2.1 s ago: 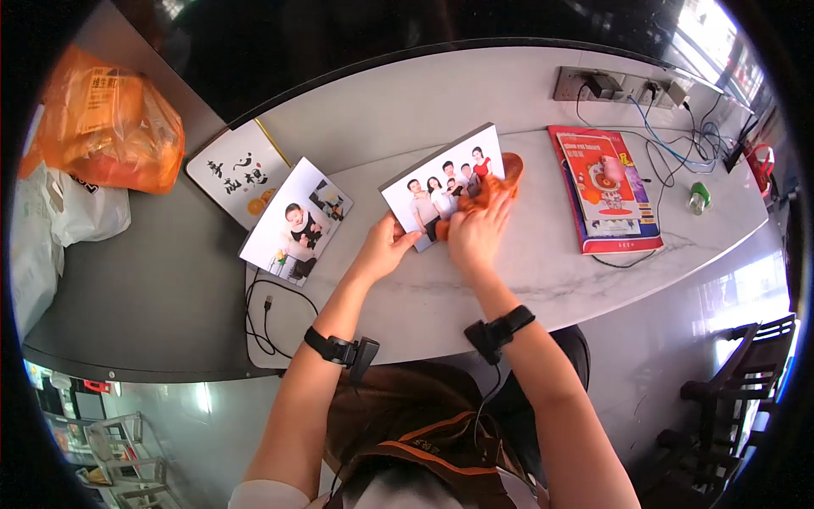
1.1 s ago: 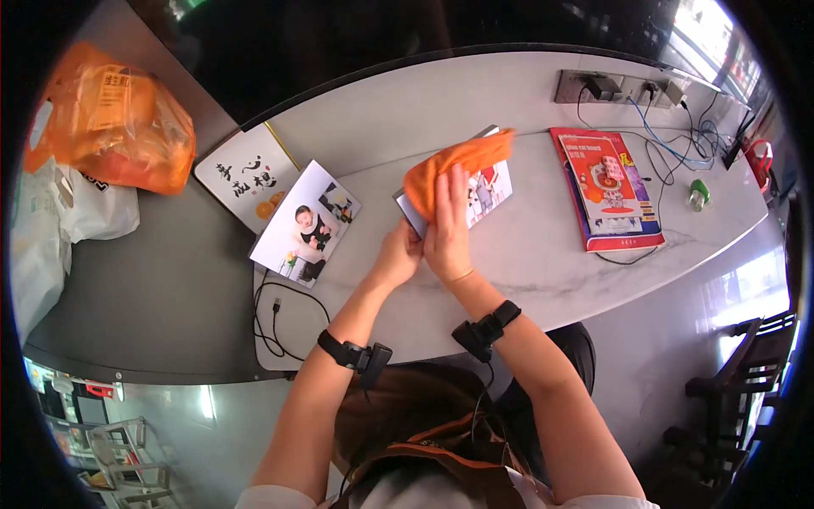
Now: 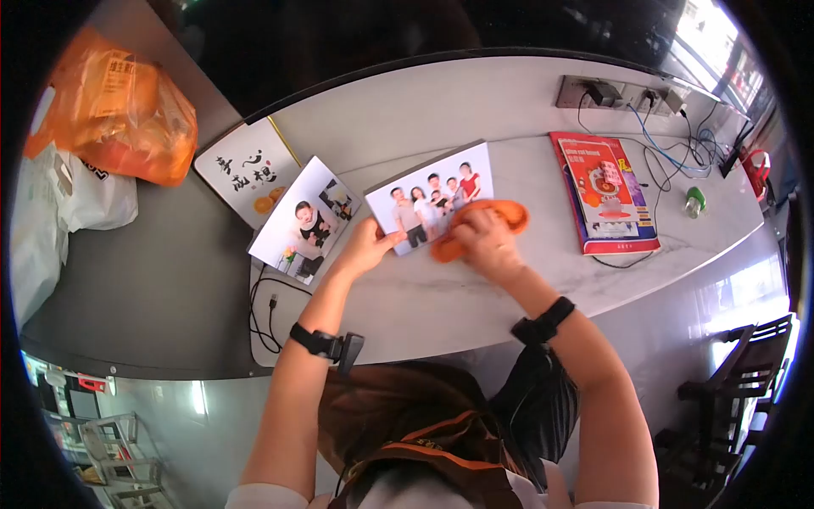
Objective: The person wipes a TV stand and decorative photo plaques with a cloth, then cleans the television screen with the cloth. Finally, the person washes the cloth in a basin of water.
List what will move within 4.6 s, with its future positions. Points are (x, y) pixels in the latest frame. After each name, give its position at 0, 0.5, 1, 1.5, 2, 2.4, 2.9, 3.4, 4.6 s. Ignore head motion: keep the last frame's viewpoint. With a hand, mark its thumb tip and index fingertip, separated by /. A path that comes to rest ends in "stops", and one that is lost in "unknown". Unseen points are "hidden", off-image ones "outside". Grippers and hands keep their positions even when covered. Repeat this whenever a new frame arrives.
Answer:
orange cloth: (483, 224) (464, 150) (434, 151) (414, 213) (426, 312) (431, 240) (431, 240) (431, 240) (452, 261)
family photo plaque: (431, 196) (371, 278) (357, 282) (324, 279) (322, 275) (340, 266) (390, 196) (355, 171) (352, 170)
baby photo plaque: (305, 221) (305, 221) (305, 221) (305, 221) (305, 221) (305, 221) (310, 213) (278, 229) (274, 232)
left hand: (402, 233)/(400, 218) (332, 304)/(333, 295) (322, 307)/(323, 294) (292, 305)/(291, 292) (294, 303)/(292, 292) (290, 286)/(278, 275) (283, 243)/(276, 231) (248, 248)/(242, 233) (300, 283)/(295, 263)
right hand: (466, 244)/(458, 231) (460, 132)/(473, 117) (436, 172)/(424, 162) (412, 234)/(400, 222) (489, 323)/(472, 308) (392, 265)/(393, 234) (428, 191)/(431, 189) (388, 165)/(393, 160) (457, 302)/(446, 275)

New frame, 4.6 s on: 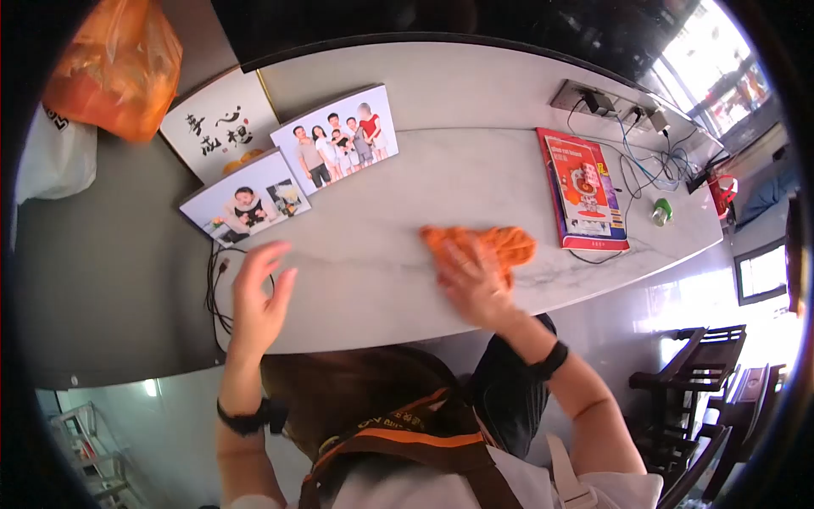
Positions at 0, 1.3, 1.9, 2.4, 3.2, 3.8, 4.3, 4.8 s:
orange cloth: (478, 252) (647, 225) (588, 225) (576, 160) (706, 79) hidden hidden hidden
stack of red booklets: (584, 188) (581, 192) (396, 284) (372, 295) (375, 280) (374, 278) (369, 273) (366, 274)
left hand: (285, 265)/(280, 241) (575, 204)/(562, 200) (372, 324)/(362, 306) (344, 333)/(336, 316) (338, 314)/(332, 298) (338, 312)/(332, 296) (337, 313)/(332, 299) (336, 316)/(327, 303)
right hand: (442, 286)/(434, 259) (615, 207)/(613, 205) (516, 251)/(518, 220) (536, 169)/(533, 142) (697, 73)/(698, 66) outside unknown

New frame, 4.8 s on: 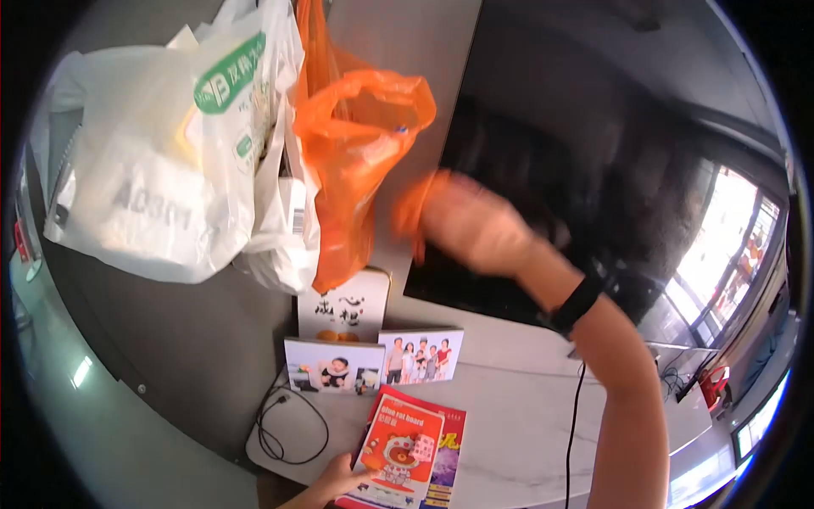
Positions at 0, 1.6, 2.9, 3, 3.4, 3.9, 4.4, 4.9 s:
orange cloth: (430, 207) hidden (739, 66) (691, 16) outside (761, 168) outside (699, 160)
left hand: (377, 470)/(368, 460) outside outside outside outside outside outside outside

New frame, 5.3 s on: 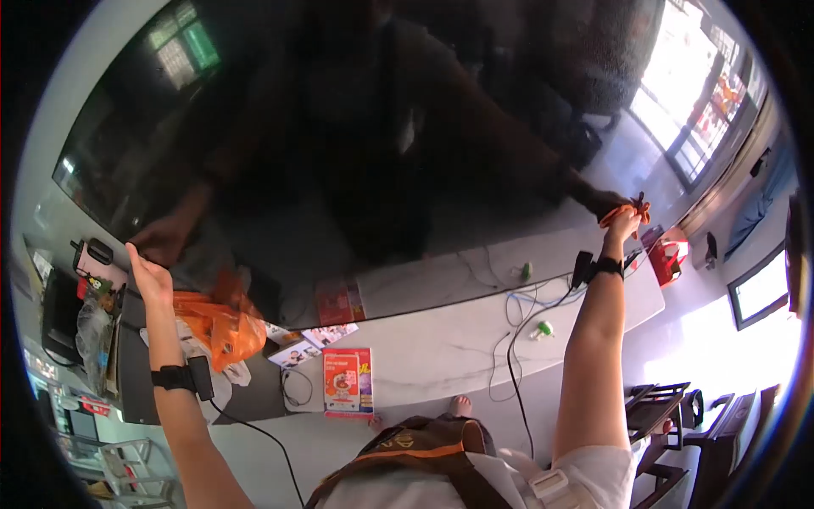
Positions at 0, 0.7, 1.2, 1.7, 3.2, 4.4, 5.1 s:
orange cloth: (625, 214) (435, 258) (315, 290) (715, 122) (752, 110) (756, 126) (758, 113)
left hand: (127, 240)/(143, 228) (128, 240)/(147, 227) (130, 242)/(148, 227) (127, 244)/(141, 238) (519, 230)/(505, 178) (543, 230)/(559, 178) (544, 227)/(556, 180)
right hand: (627, 205)/(635, 206) (396, 248)/(429, 240) (324, 292)/(304, 285) (697, 124)/(711, 111) (744, 100)/(753, 97) (749, 122)/(757, 121) (750, 115)/(759, 112)

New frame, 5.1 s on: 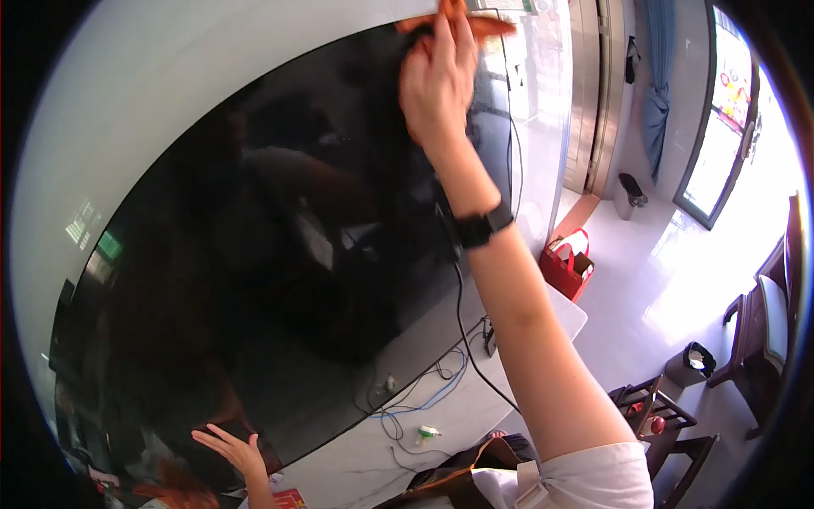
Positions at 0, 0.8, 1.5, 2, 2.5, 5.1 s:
orange cloth: (452, 31) (500, 296) (387, 385) (391, 209) (383, 241) (396, 387)
left hand: (254, 428)/(204, 420) (264, 426)/(210, 422) (258, 424)/(208, 420) (256, 426)/(209, 420) (253, 428)/(207, 419) outside
right hand: (433, 60)/(449, 26) (497, 290)/(505, 286) (402, 368)/(386, 364) (355, 211)/(363, 175) (393, 250)/(384, 244) (404, 385)/(391, 390)

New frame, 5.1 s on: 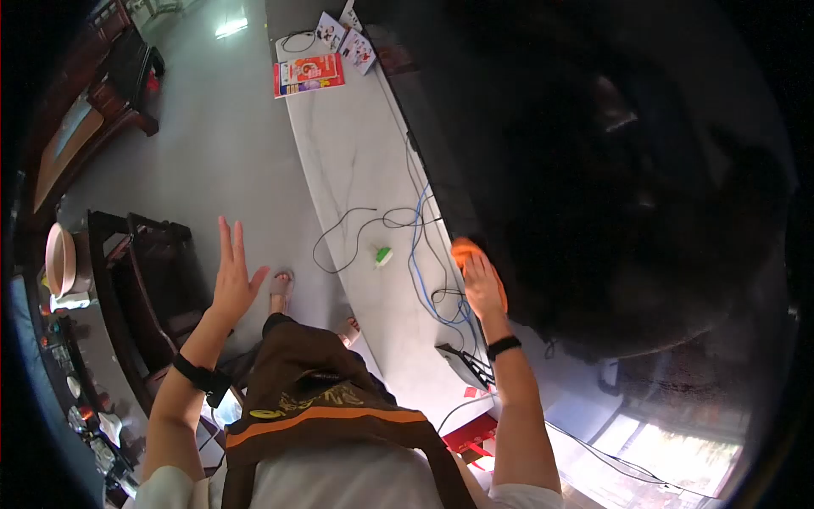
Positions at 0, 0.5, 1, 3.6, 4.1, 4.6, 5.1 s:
orange cloth: (473, 265) hidden (466, 267) (745, 123) outside (429, 167) (525, 389)
left hand: (263, 265)/(238, 218) (269, 225)/(240, 175) (240, 253)/(213, 211) (298, 152)/(277, 116) (236, 101)/(222, 79) (258, 76)/(253, 49) (625, 240)/(673, 171)

